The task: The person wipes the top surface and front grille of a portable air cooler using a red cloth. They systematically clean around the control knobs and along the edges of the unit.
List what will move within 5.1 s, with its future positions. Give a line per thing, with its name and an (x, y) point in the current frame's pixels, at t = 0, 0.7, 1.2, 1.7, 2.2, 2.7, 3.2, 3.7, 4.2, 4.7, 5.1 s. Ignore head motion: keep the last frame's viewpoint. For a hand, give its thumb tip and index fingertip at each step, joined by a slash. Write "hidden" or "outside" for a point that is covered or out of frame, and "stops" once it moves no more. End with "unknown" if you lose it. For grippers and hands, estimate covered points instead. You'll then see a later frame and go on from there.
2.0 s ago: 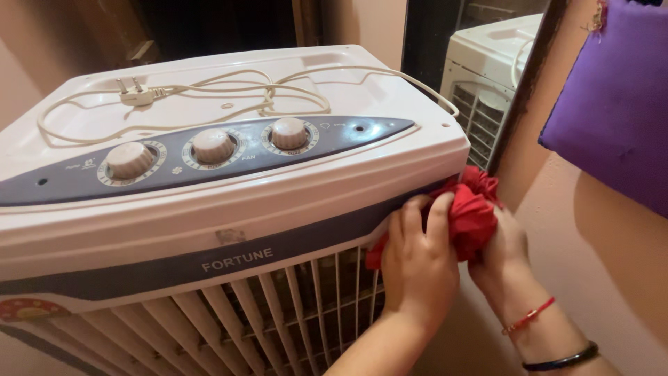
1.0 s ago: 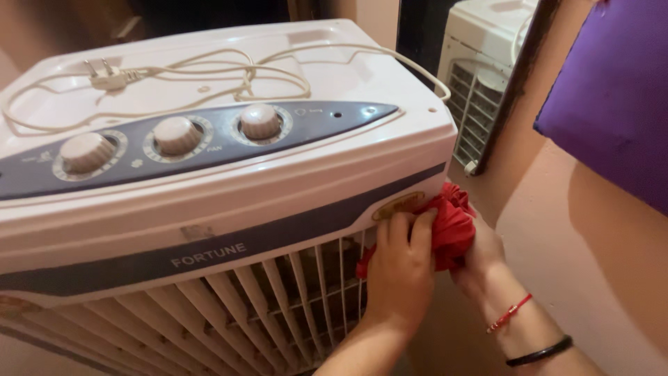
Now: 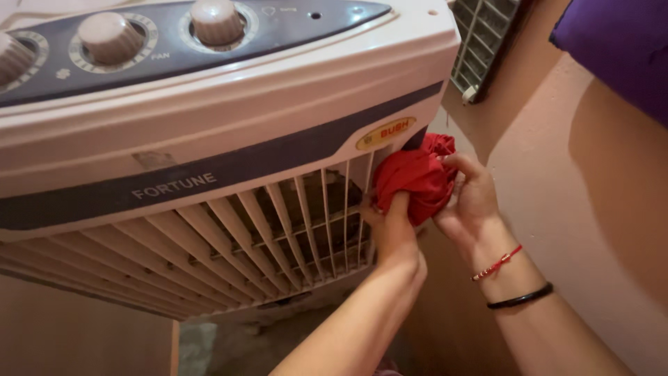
red cloth: (416, 179) (409, 201) (414, 195) (400, 216) (398, 218) (395, 225) (391, 235) (391, 232) (385, 243) (385, 243) (384, 248)
left hand: (402, 188)/(372, 186) (398, 205)/(388, 201) (393, 194)/(395, 182) (386, 217)/(385, 208) (384, 219)/(383, 212) (383, 229)/(380, 221) (382, 237)/(378, 228) (380, 234)/(378, 225) (375, 247)/(374, 241) (375, 249)/(372, 239) (376, 253)/(372, 244)
right hand: (446, 157)/(430, 146) (423, 189)/(410, 182) (433, 184)/(422, 168) (414, 207)/(404, 194) (413, 214)/(404, 195) (404, 217)/(394, 202) (402, 226)/(393, 213) (400, 225)/(391, 210) (396, 233)/(389, 225) (394, 235)/(387, 223) (393, 239)/(387, 228)

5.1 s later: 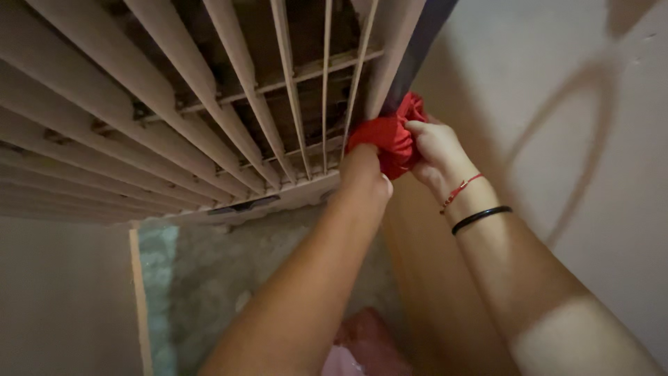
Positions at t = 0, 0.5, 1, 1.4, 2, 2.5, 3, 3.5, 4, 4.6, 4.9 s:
red cloth: (387, 137) (380, 154) (379, 152) (383, 144) (383, 150) (392, 134) (391, 136) (394, 128) (404, 112) (400, 123) (407, 105)
left hand: (374, 144)/(370, 132) (370, 153)/(366, 144) (365, 158)/(362, 147) (367, 152)/(363, 140) (368, 159)/(363, 148) (381, 130)/(376, 117) (378, 136)/(372, 122) (383, 127)/(380, 115) (391, 114)/(385, 100) (386, 120)/(384, 107) (401, 102)/(400, 85)
right hand: (406, 121)/(398, 104) (394, 138)/(381, 134) (395, 139)/(386, 138) (399, 131)/(392, 112) (400, 139)/(395, 123) (406, 124)/(399, 103) (406, 126)/(400, 104) (412, 119)/(405, 97) (420, 104)/(412, 76) (416, 116)/(409, 91) (427, 100)/(418, 68)

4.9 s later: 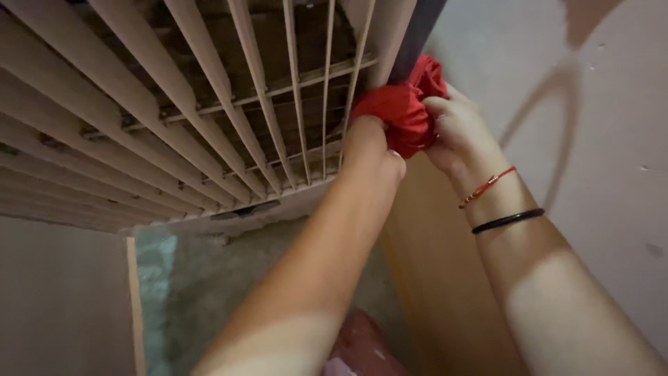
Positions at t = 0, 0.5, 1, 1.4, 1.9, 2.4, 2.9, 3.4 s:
red cloth: (402, 109) (407, 99) (402, 108) (420, 81) (425, 74) (433, 64) outside outside
left hand: (396, 106)/(394, 89) (389, 106)/(383, 89) (386, 116)/(387, 89) (402, 87)/(401, 62) (402, 79)/(402, 58) (410, 68)/(413, 44) outside outside
right hand: (421, 103)/(411, 71) (426, 89)/(419, 65) (419, 99)/(409, 68) (444, 74)/(436, 42) (449, 63)/(442, 30) (473, 42)/(460, 29) outside unknown

